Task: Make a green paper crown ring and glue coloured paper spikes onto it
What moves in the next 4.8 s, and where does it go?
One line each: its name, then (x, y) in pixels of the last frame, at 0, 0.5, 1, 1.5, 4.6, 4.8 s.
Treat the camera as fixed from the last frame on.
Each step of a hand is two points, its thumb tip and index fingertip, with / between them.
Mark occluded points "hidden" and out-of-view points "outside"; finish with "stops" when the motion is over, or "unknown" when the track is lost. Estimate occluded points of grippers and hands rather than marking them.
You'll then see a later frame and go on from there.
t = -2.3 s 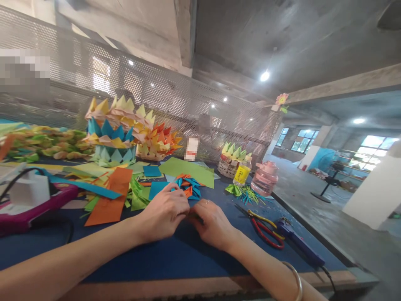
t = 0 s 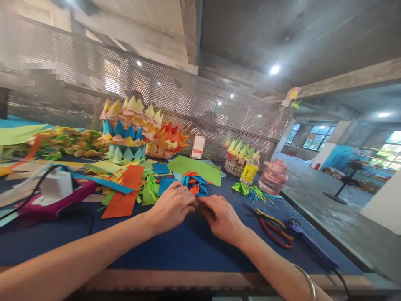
green folded paper spike chain: (197, 207) (199, 213) (201, 206) (202, 202) hidden (154, 181)
left hand: (194, 205)/(191, 210) (192, 214)/(193, 210) (193, 201)/(197, 206) (193, 199)/(197, 204) unknown
right hand: (202, 209)/(195, 203) (216, 195)/(210, 194) (212, 197)/(210, 200) (217, 195)/(212, 194) unknown

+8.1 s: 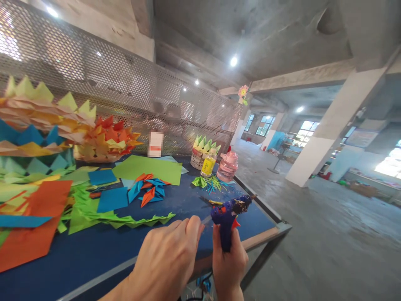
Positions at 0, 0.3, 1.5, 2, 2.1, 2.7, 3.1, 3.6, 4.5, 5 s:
green folded paper spike chain: (113, 219) (113, 219) (113, 219) (113, 219) (113, 219) (113, 219) (113, 219) (99, 214) (102, 196) (102, 203)
blue hot glue gun: (228, 213) (227, 218) (231, 210) (223, 210) (221, 209) (229, 190) (216, 193) (210, 173) (194, 185) (188, 196)
long translucent glue stick: (122, 268) (121, 272) (136, 254) (209, 245) (223, 244) (309, 234) (258, 205) (273, 189) (240, 183) (237, 187)
left hand: (195, 227)/(194, 235) (195, 224)/(192, 242) (204, 215)/(202, 223) (208, 216)/(204, 221) (208, 221)/(205, 215) (160, 205)/(164, 205) (159, 218)/(166, 210) (148, 221)/(172, 213) (157, 203)/(157, 204) (150, 210)/(151, 215)
right hand: (218, 227)/(221, 230) (214, 231)/(218, 228) (221, 228)/(223, 229) (216, 226)/(214, 221) (216, 224)/(213, 219) (231, 201)/(233, 218) (209, 200)/(205, 204) (202, 181)/(200, 181) (187, 195)/(187, 197) (184, 205)/(184, 202)

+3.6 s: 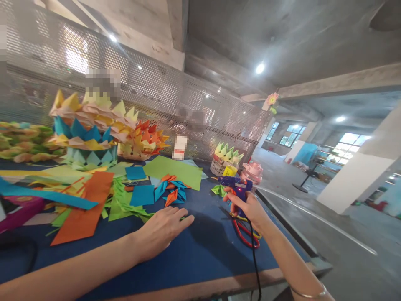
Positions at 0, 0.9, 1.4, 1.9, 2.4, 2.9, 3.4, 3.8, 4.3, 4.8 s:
green folded paper spike chain: (137, 212) (139, 198) (136, 203) (140, 199) (141, 199) (141, 198) (140, 197) (137, 196) (135, 198) (131, 203)
blue hot glue gun: (237, 186) (216, 191) (209, 201) (205, 204) (205, 207) (206, 206) (206, 205) (208, 203) (213, 197) (248, 206)
long translucent glue stick: (316, 217) (246, 182) (244, 188) (241, 189) (243, 194) (243, 194) (243, 195) (246, 195) (257, 188) (287, 213)
left hand: (171, 224)/(193, 221) (181, 208)/(180, 209) (174, 214)/(173, 218) (177, 208)/(176, 216) (177, 210)/(177, 217) (178, 208)/(177, 216) (176, 206)/(177, 213) (176, 205)/(175, 212) (176, 206)/(174, 213) (175, 211)/(173, 217)
right hand: (227, 193)/(224, 192) (210, 204)/(208, 206) (205, 214)/(204, 211) (203, 218)/(200, 214) (201, 221)/(202, 222) (201, 220)/(204, 223) (202, 218)/(203, 219) (204, 215)/(204, 215) (208, 211)/(211, 213) (245, 216)/(248, 225)

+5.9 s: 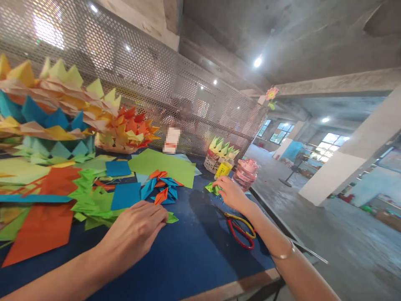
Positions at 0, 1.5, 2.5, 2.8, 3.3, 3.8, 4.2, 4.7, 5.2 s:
green folded paper spike chain: (105, 217) (99, 218) (100, 215) (100, 216) (93, 216) (90, 214) stops
small green folded paper spike: (213, 188) (180, 207) (184, 200) (187, 198) (180, 198) (175, 206) stops
left hand: (164, 217)/(162, 227) (159, 218)/(159, 226) (160, 219)/(160, 227) (160, 218)/(161, 226) (158, 212)/(160, 220) (157, 208)/(158, 216) stops
right hand: (217, 189)/(213, 187) (188, 205)/(180, 208) (186, 199)/(188, 203) (187, 197)/(192, 199) (182, 202)/(188, 199) (177, 207)/(184, 208) (177, 207)/(182, 208) (181, 211)/(176, 193) (180, 207)/(170, 206)

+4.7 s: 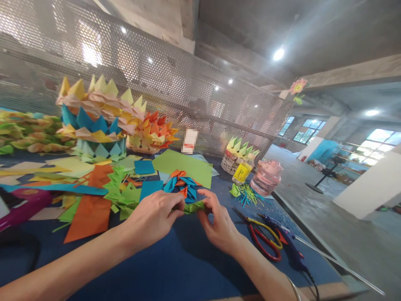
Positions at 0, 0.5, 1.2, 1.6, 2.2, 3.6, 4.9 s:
small green folded paper spike: (195, 207) (194, 208) (196, 208) (195, 209) (193, 213) (191, 223) (193, 207)
left hand: (180, 209)/(180, 214) (180, 210)/(180, 215) (180, 208)/(180, 213) (179, 207)/(180, 212) (180, 209)/(180, 216) (183, 216)/(180, 231) (176, 209)/(180, 218)
right hand: (201, 212)/(197, 194) (201, 208)/(191, 205) (199, 210)/(197, 211) (197, 210)/(198, 214) (197, 216)/(197, 220) (190, 226)/(186, 230) (197, 215)/(197, 210)

